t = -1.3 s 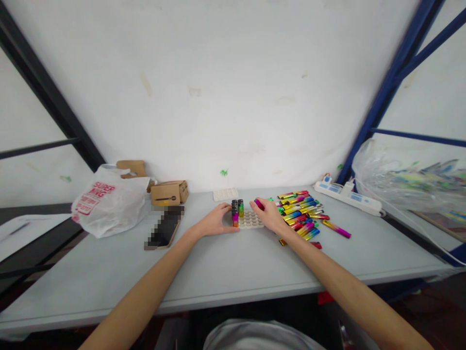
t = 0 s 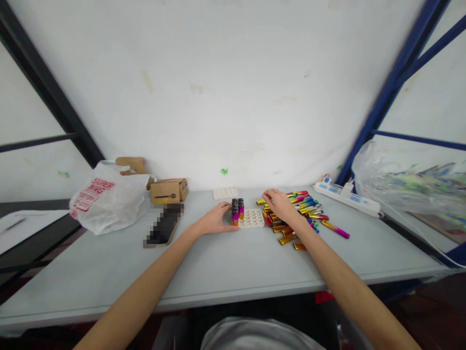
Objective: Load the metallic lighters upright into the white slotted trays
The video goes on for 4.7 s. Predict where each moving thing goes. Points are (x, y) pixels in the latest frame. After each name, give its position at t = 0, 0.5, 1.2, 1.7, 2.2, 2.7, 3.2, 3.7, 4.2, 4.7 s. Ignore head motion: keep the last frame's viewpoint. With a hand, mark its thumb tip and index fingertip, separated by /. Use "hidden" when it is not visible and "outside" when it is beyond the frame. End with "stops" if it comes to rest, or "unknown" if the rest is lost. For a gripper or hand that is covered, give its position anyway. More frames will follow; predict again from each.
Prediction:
green and gold metallic lighter: (261, 201) (263, 202) (264, 195) (262, 198) (261, 200) (248, 212) (240, 213) stops
right hand: (263, 196)/(263, 198) (269, 201)/(265, 199) (268, 186)/(267, 191) unknown

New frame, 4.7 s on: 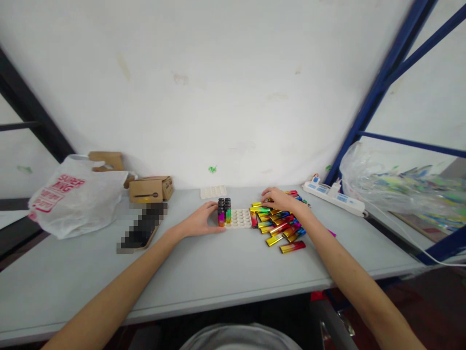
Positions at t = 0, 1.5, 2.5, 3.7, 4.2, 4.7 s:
silver and gold metallic lighter: (262, 204) (247, 206) (228, 221) stops
red and gold metallic lighter: (254, 220) (254, 220) (254, 220) (254, 220) (255, 220) (254, 208)
right hand: (263, 205)/(262, 205) (243, 202)/(250, 214) (231, 215)/(238, 222) (271, 206)/(270, 206) (254, 233)/(250, 220) (256, 198)/(254, 204)

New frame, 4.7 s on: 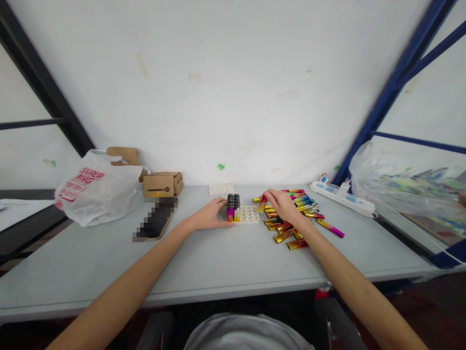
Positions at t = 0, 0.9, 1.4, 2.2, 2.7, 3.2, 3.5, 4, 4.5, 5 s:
red and gold metallic lighter: (262, 204) (260, 202) (257, 201) (252, 201) (244, 206) stops
silver and gold metallic lighter: hidden hidden hidden hidden hidden hidden (282, 195) (282, 195) (282, 194) (264, 202)

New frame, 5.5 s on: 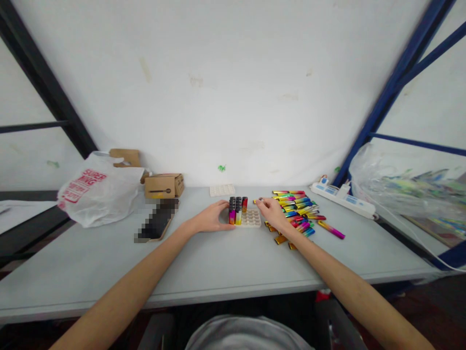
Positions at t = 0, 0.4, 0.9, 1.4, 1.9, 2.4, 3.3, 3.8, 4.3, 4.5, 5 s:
silver and gold metallic lighter: (260, 202) (259, 199) (249, 205) (244, 208) (244, 206) (244, 206) (244, 206) (244, 206) (244, 206) (244, 206) hidden
red and gold metallic lighter: (280, 193) (280, 193) (280, 193) (280, 193) (280, 192) (278, 190) (260, 195) (259, 202) (252, 208) (246, 211) (245, 210)
right hand: (255, 200)/(265, 211) (254, 199)/(258, 206) (251, 202)/(253, 208) (243, 207)/(247, 207) (284, 191)/(279, 186) (275, 190)/(274, 191) (252, 195)/(257, 203) (252, 199)/(258, 209) (249, 203)/(255, 212) (247, 208)/(252, 214) (247, 209)/(253, 211)

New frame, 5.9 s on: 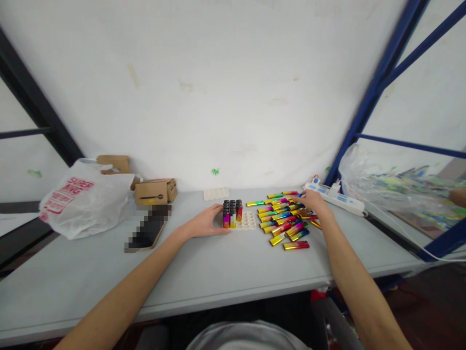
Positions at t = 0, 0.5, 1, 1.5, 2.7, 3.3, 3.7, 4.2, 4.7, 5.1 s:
blue and gold metallic lighter: (302, 196) (297, 189) (269, 192) (257, 202) (241, 216) stops
green and gold metallic lighter: hidden hidden hidden (274, 196) (274, 196) (274, 196) (274, 195) (272, 189) (263, 197) (262, 201)
right hand: (291, 198)/(300, 198) (294, 188)/(299, 183) (268, 190)/(264, 189) (248, 200)/(257, 211) (238, 215)/(246, 219) (241, 212)/(249, 218) (279, 196)/(273, 192) (273, 190)/(270, 188) (263, 188)/(259, 195) (259, 190)/(263, 208)

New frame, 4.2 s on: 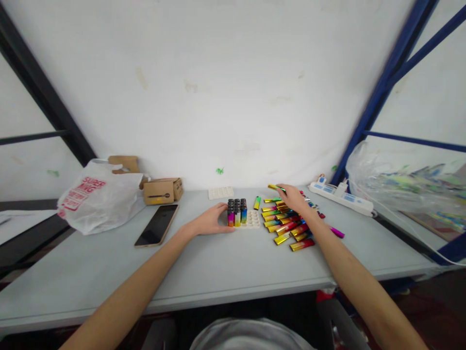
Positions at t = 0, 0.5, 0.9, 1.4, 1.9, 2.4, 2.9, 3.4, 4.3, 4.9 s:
green and gold metallic lighter: (277, 188) (267, 196) (267, 200) (261, 203) (261, 205) (256, 209) (247, 217) stops
green and gold metallic lighter: (272, 200) (272, 200) (272, 200) (272, 200) (272, 200) (272, 200) (272, 200) (272, 200) (271, 197) (269, 190)
right hand: (278, 189)/(274, 188) (267, 187)/(263, 194) (264, 189)/(267, 207) (259, 191)/(260, 209) (257, 195)/(262, 213) (251, 203)/(252, 204) (245, 217)/(247, 211) (244, 221)/(250, 221) (276, 200)/(274, 198) (273, 186)/(272, 187)

